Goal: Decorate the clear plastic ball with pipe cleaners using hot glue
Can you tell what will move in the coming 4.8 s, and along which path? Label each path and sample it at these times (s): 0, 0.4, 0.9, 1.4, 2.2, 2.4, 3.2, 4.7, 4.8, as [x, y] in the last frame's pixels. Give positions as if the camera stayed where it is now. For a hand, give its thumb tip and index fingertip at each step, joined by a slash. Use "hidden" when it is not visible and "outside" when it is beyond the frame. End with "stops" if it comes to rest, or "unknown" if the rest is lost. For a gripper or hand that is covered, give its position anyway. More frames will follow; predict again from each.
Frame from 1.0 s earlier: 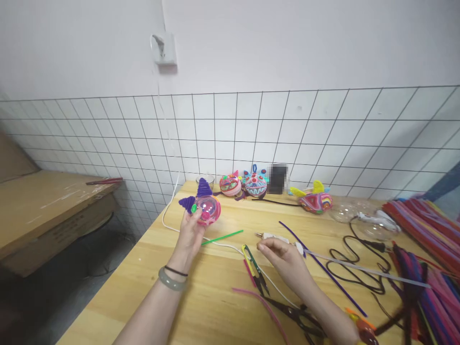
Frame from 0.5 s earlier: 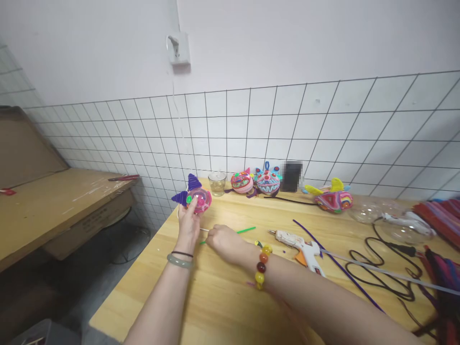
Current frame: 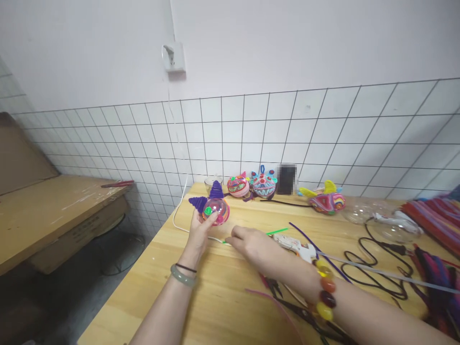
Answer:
clear plastic ball with purple ears: [216, 211] [253, 238] [255, 239] [257, 242] [257, 243] [257, 244] [254, 242] stops
green pipe cleaner: [268, 234] [308, 250] [290, 245] [287, 247] [288, 249] [287, 250] [282, 251] [310, 246] [310, 248]
left hand: [218, 213]/[211, 202] [255, 243]/[252, 223] [258, 245]/[255, 226] [260, 247]/[260, 229] [262, 251]/[260, 232] [264, 254]/[260, 230] [264, 245]/[251, 225] [267, 247]/[253, 231] [266, 247]/[253, 231]
right hand: [236, 243]/[233, 247] [275, 244]/[268, 244] [271, 241]/[268, 246] [269, 245]/[269, 251] [271, 248]/[271, 254] [270, 249]/[271, 256] [266, 251]/[264, 253] stops

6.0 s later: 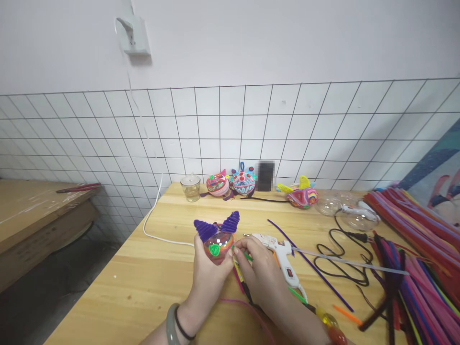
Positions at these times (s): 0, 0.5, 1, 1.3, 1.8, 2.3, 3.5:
clear plastic ball with purple ears: [218, 244] [216, 245] [213, 240] [214, 240] [198, 225] [187, 224] [203, 227]
green pipe cleaner: [272, 274] [234, 249] [231, 246] [232, 245] [292, 223] [245, 225] [245, 225]
white hot glue gun: [279, 252] [279, 252] [279, 252] [279, 252] [279, 252] [279, 252] [284, 235]
left hand: [232, 247]/[214, 234] [231, 249]/[207, 230] [228, 244]/[206, 229] [229, 244]/[207, 227] [197, 221]/[193, 217] [187, 220]/[181, 217] [208, 230]/[201, 219]
right hand: [239, 249]/[234, 255] [231, 246]/[230, 253] [231, 246]/[228, 252] [232, 246]/[230, 253] [256, 224]/[250, 226] [239, 217]/[236, 221] [282, 247]/[283, 255]

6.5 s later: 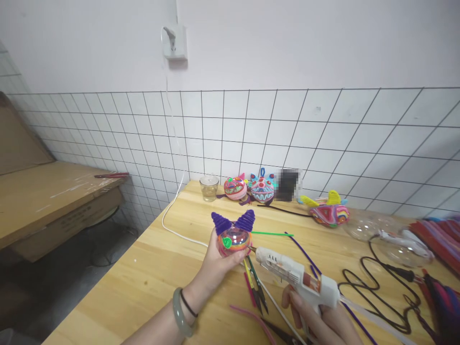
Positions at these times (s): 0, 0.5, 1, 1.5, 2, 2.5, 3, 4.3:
clear plastic ball with purple ears: [235, 241] [229, 236] [218, 229] [216, 227] [221, 229] [234, 240] [240, 245] [238, 242]
green pipe cleaner: [271, 234] [271, 234] [271, 234] [271, 234] [254, 221] [251, 277] [272, 259] [276, 272]
white hot glue gun: hidden [305, 274] [296, 280] [295, 292] [295, 292] [295, 292] [295, 292] hidden
left hand: [247, 252]/[233, 228] [237, 242]/[227, 225] [223, 229]/[217, 221] [221, 228]/[215, 217] [224, 231]/[216, 219] [243, 251]/[233, 228] [248, 258]/[240, 231] [245, 252]/[236, 227]

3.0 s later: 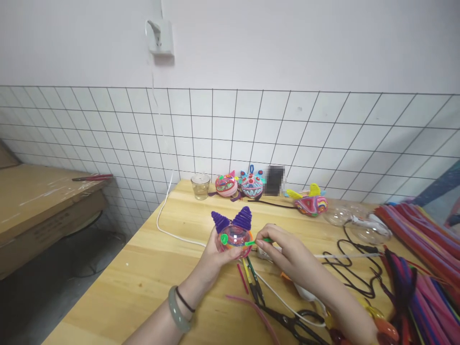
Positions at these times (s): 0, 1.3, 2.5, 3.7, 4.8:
green pipe cleaner: [267, 241] [270, 249] [285, 256] [297, 254] [295, 252]
left hand: [242, 249]/[234, 225] [239, 244]/[230, 222] [229, 233]/[230, 221] [225, 230]/[230, 222] [219, 226]/[232, 222]
right hand: [259, 241]/[257, 249] [250, 240]/[249, 254] [252, 243]/[246, 244] [253, 244]/[244, 241] [255, 245]/[244, 240]

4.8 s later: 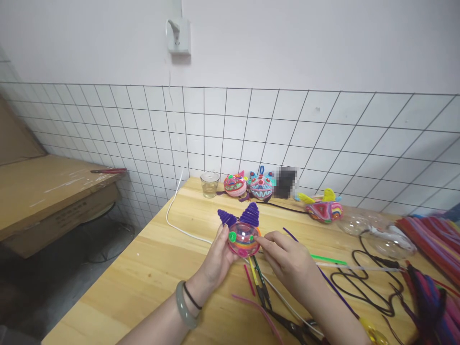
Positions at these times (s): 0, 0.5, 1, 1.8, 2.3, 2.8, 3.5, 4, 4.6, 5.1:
left hand: [229, 224]/[242, 222] [229, 224]/[242, 222] [248, 244]/[243, 225] stops

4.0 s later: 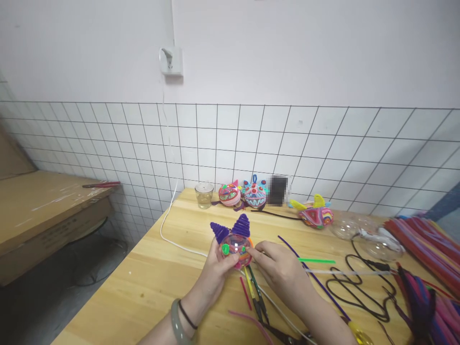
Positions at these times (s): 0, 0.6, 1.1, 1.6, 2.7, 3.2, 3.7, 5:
green pipe cleaner: [302, 260] [300, 261] [296, 261] [296, 263] [294, 261] [289, 257] [275, 265] [264, 269]
left hand: [241, 254]/[232, 233] [241, 254]/[231, 234] [239, 254]/[229, 235] [239, 253]/[230, 236] [240, 254]/[229, 237] [240, 252]/[226, 236] [242, 254]/[224, 238] [243, 255]/[220, 234]
right hand: [255, 256]/[246, 251] [256, 257]/[244, 252] [253, 259]/[242, 254] [254, 259]/[241, 255] [249, 257]/[245, 261] stops

